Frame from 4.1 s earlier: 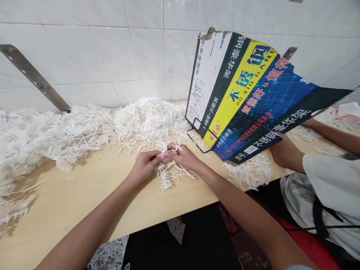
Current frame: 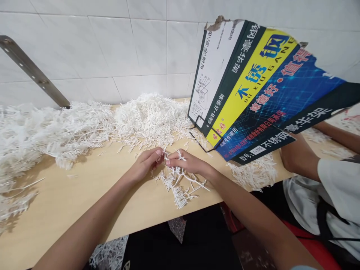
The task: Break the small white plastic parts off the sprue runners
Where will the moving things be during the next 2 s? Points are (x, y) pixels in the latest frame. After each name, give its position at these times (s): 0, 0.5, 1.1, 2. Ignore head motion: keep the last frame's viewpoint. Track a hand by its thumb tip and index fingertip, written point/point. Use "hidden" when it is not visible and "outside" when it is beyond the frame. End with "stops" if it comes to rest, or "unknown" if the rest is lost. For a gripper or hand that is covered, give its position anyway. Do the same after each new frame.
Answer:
white plastic sprue runner with small parts: (177, 178) (183, 187) (177, 173) (179, 181)
left hand: (163, 150)/(161, 162) (168, 164)/(161, 173) (169, 156)/(163, 162) (170, 169)/(158, 176)
right hand: (165, 163)/(174, 169) (172, 179)/(182, 177) (166, 153)/(172, 160) (166, 165)/(173, 171)

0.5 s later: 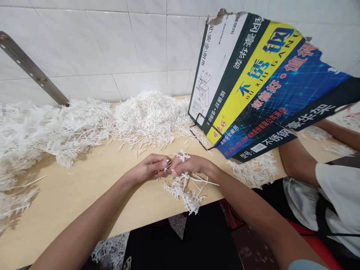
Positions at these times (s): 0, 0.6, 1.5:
white plastic sprue runner with small parts: (183, 184) (177, 171) (180, 179)
left hand: (169, 162)/(162, 171) (169, 154)/(164, 160) (170, 167)/(159, 174)
right hand: (173, 177)/(183, 175) (166, 151)/(172, 158) (166, 163)/(173, 170)

